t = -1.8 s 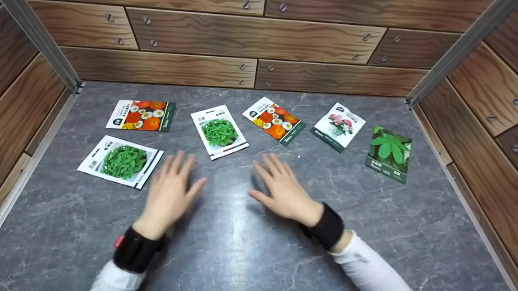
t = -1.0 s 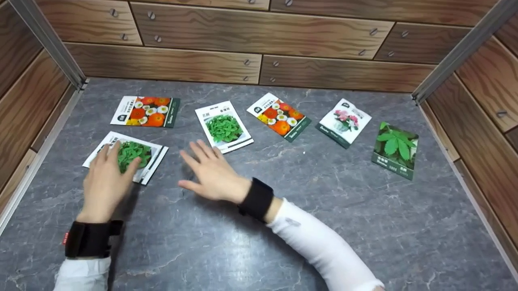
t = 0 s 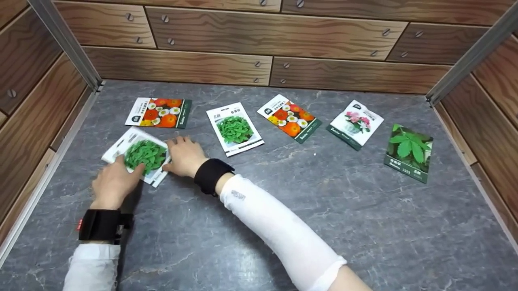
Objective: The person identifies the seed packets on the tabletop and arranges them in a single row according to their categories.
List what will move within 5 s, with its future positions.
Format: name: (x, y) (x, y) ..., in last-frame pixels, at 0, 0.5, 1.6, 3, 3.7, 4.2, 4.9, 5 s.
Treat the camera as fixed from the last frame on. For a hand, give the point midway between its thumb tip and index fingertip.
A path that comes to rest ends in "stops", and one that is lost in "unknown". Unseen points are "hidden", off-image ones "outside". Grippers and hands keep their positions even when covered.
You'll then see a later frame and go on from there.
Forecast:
white seed packet with green mint picture: (142, 155) (152, 148) (192, 164) (186, 184) (190, 183) (187, 183) stops
left hand: (144, 163) (142, 150) (181, 157) (181, 179) stops
right hand: (176, 157) (187, 157) (224, 171) (217, 176) (219, 176) (217, 178) (212, 192) (212, 193)

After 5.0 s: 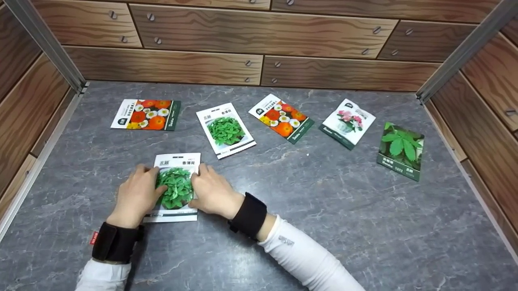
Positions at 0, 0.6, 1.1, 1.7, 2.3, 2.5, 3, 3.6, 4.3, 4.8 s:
white seed packet with green mint picture: (225, 130) (225, 130) (225, 130) (225, 130) (225, 130) (225, 130) (225, 130) (224, 130) (227, 129) (239, 131)
left hand: (175, 183) (184, 189) (185, 189) (185, 187) (178, 167) (183, 166) (199, 150) (225, 138) (224, 130) (226, 136)
right hand: (203, 197) (202, 196) (202, 194) (201, 193) (213, 186) (221, 178) (242, 150) (243, 134) (251, 128) (257, 136)

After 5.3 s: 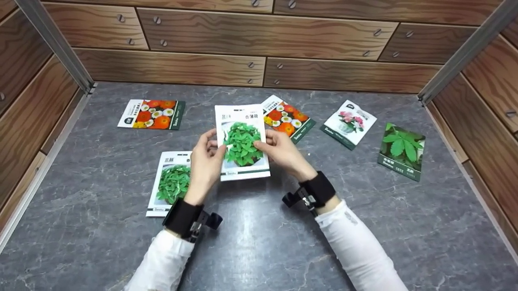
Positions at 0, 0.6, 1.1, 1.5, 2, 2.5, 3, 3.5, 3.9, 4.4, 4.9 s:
white seed packet with green mint picture: (242, 141) (235, 158) (234, 167) (235, 180) (232, 184) stops
left hand: (230, 142) (224, 161) (223, 168) (225, 180) (225, 191) (227, 191) (229, 194) (233, 195) (232, 198) stops
right hand: (261, 145) (258, 162) (257, 174) (261, 187) (260, 189) (260, 189) (257, 177) (250, 184) (251, 191) stops

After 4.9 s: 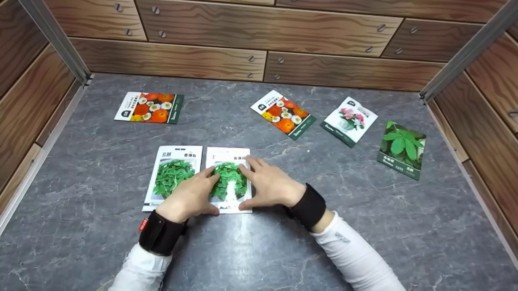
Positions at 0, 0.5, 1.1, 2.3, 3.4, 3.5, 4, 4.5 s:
seed packet with orange and white poppies: (149, 107) (149, 107) (149, 107) (149, 107) (156, 109) (165, 111) (206, 114) (210, 117)
left hand: (228, 196) (227, 196) (226, 195) (191, 136) (195, 135) (203, 135) (227, 143) (212, 132)
right hand: (248, 188) (247, 188) (246, 187) (246, 159) (235, 134) (236, 134) (243, 123) (242, 122)

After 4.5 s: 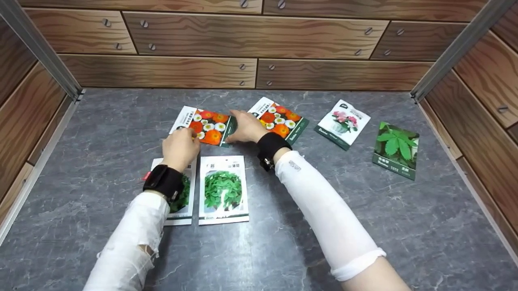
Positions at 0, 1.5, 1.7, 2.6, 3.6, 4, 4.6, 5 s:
seed packet with orange and white poppies: (203, 127) (247, 117) (262, 131) (277, 158) (276, 183) (277, 184) (277, 184) (274, 187)
left hand: (206, 142) (243, 140) (252, 148) (265, 166) (267, 189) (267, 198) (279, 207) (275, 212)
right hand: (236, 130) (272, 141) (285, 143) (304, 155) (298, 171) (297, 172) (295, 175) (296, 184)

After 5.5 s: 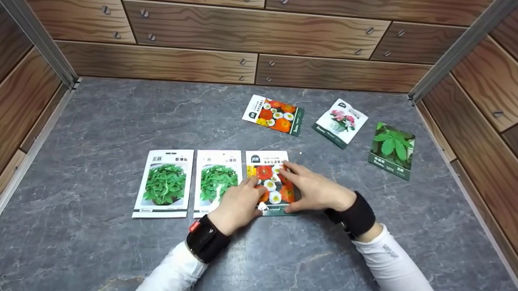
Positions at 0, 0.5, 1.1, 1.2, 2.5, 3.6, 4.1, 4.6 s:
left hand: (271, 206) (271, 208) (271, 208) (271, 208) (269, 208) (267, 175) (265, 164) (267, 151)

